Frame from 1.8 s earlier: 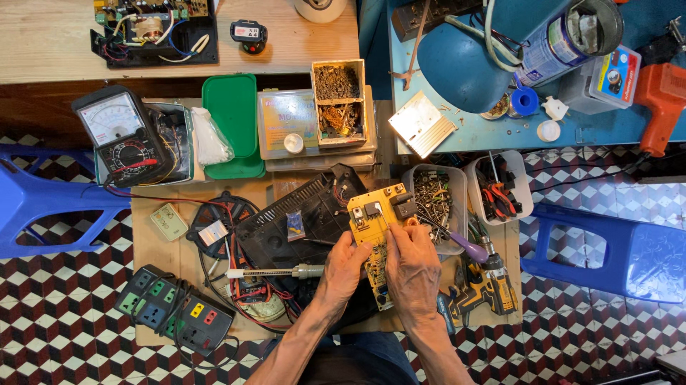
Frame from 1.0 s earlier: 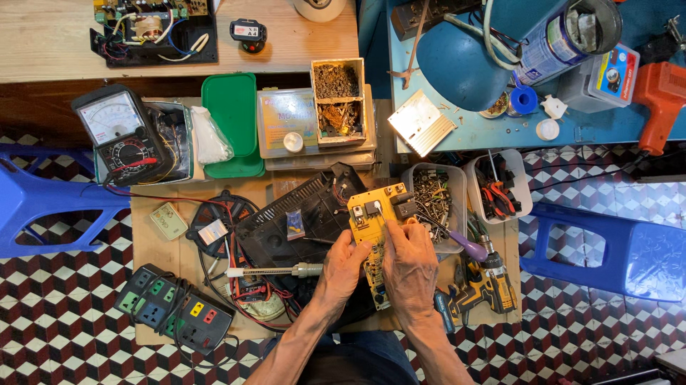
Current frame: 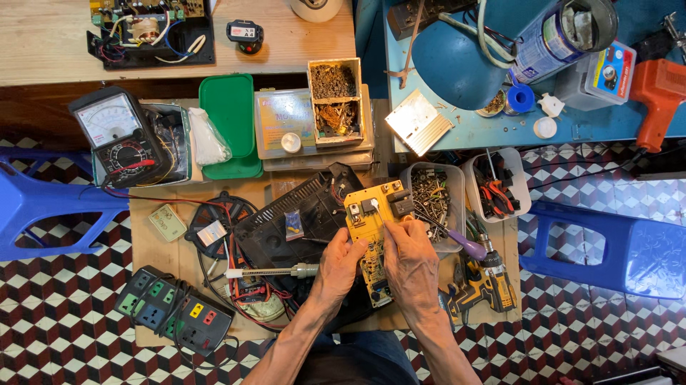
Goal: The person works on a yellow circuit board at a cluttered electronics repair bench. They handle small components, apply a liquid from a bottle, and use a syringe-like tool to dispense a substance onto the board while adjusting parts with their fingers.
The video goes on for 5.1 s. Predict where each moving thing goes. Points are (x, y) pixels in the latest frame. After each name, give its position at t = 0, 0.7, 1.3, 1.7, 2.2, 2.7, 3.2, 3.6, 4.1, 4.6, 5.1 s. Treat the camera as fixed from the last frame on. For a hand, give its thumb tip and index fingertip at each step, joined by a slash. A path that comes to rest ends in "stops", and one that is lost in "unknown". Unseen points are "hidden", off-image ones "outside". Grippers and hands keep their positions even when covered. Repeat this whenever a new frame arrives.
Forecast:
yellow circuit board: (379, 237) (380, 239) (371, 242) (357, 244) (355, 245) (356, 245) (354, 244) (352, 243) (340, 245) (328, 249) (347, 225)
thin yellow-handled applicator tool: (381, 218) (378, 221) (368, 224) (342, 227) (337, 227) (339, 224) (339, 223) (334, 226) (388, 234) (395, 231) (434, 237)
left hand: (365, 241)/(367, 239) (364, 241)/(366, 240) (357, 242)/(359, 241) (343, 242)/(345, 247) (343, 243)/(344, 250) (344, 243)/(343, 253) (341, 242)/(343, 251) (338, 242)/(340, 250) (318, 253)/(324, 240) (321, 226)/(324, 221) (349, 204)/(355, 199)
right hand: (387, 233)/(389, 221) (385, 240)/(384, 225) (376, 241)/(375, 230) (352, 242)/(350, 228) (347, 244)/(343, 227) (347, 239)/(343, 225) (349, 239)/(345, 223) (344, 244)/(340, 227) (390, 233)/(386, 223) (403, 242)/(401, 228) (443, 244)/(433, 236)

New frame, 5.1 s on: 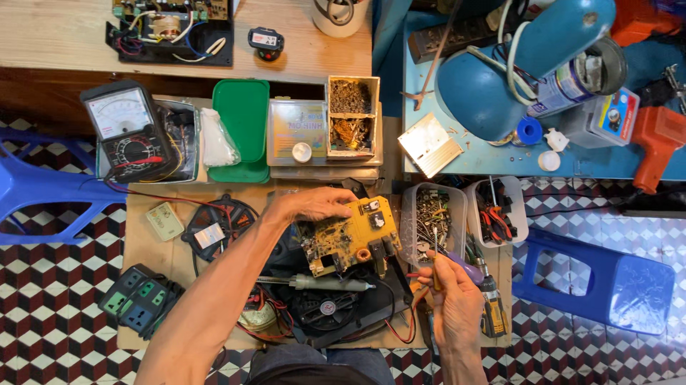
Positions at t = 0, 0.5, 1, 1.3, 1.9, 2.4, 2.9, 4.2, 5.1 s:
yellow circuit board: (349, 234) (386, 235) (379, 239) stops
thin yellow-handled applicator tool: (435, 255) (463, 272) (438, 259) (447, 248) (442, 209) (440, 214) (432, 219) (428, 228) (422, 221)
small jar of white paste: (301, 152) (301, 152) (301, 152) (305, 164) (418, 221) (410, 216) (407, 214) (305, 136) (305, 136)
left hand: (353, 214)/(359, 209) (397, 218)/(397, 211) (307, 173)/(267, 157) (315, 167)/(294, 156) (417, 235)/(410, 200) (410, 231)/(405, 197) (407, 230)/(406, 195) (388, 277)/(371, 225) (394, 266)/(382, 204)
right hand: (444, 262)/(434, 254) (475, 277)/(462, 269) (456, 264)/(446, 258) (462, 251)/(452, 245) (448, 214)/(444, 202) (449, 219)/(445, 208) (447, 219)/(440, 215) (441, 232)/(434, 227) (432, 226)/(427, 220)

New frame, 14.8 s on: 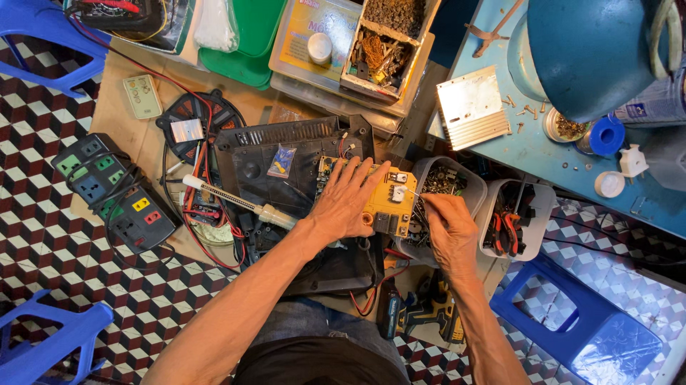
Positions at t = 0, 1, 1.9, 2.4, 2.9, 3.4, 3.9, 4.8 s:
thin yellow-handled applicator tool: (416, 194) (415, 192) (418, 200) (413, 200) (409, 208) (421, 184) (418, 184) (426, 181)
right hand: (429, 208)/(426, 196) (427, 204)/(424, 193) (429, 212)/(428, 201) (425, 214)/(419, 199) (420, 219)/(415, 208) (432, 196)/(429, 184) (430, 194)/(426, 184) (437, 195)/(432, 186)

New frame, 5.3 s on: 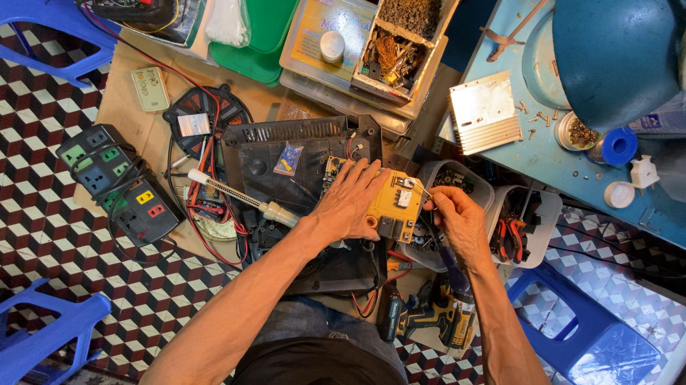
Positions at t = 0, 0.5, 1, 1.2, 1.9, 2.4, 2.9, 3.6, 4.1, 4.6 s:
thin yellow-handled applicator tool: (427, 190) (426, 192) (425, 192) (425, 195) (422, 200) (378, 63) (334, 23) (333, 17) (336, 16) (352, 22)
left hand: (373, 242)/(385, 168) (374, 243)/(384, 168) (374, 242)/(385, 168) (374, 242)/(385, 168) (372, 244)/(383, 172) (368, 241)/(381, 163) (365, 235)/(381, 161) (329, 53)/outside (334, 44)/(321, 5) (333, 57)/outside
right hand: (437, 196)/(428, 193) (438, 196)/(433, 196) (437, 195)/(431, 196) (440, 200)/(434, 201) (440, 206)/(432, 205) (388, 84)/(392, 74) (335, 17)/(338, 15) (334, 22)/(335, 17) (343, 27)/(348, 17) (377, 28)/(362, 44)

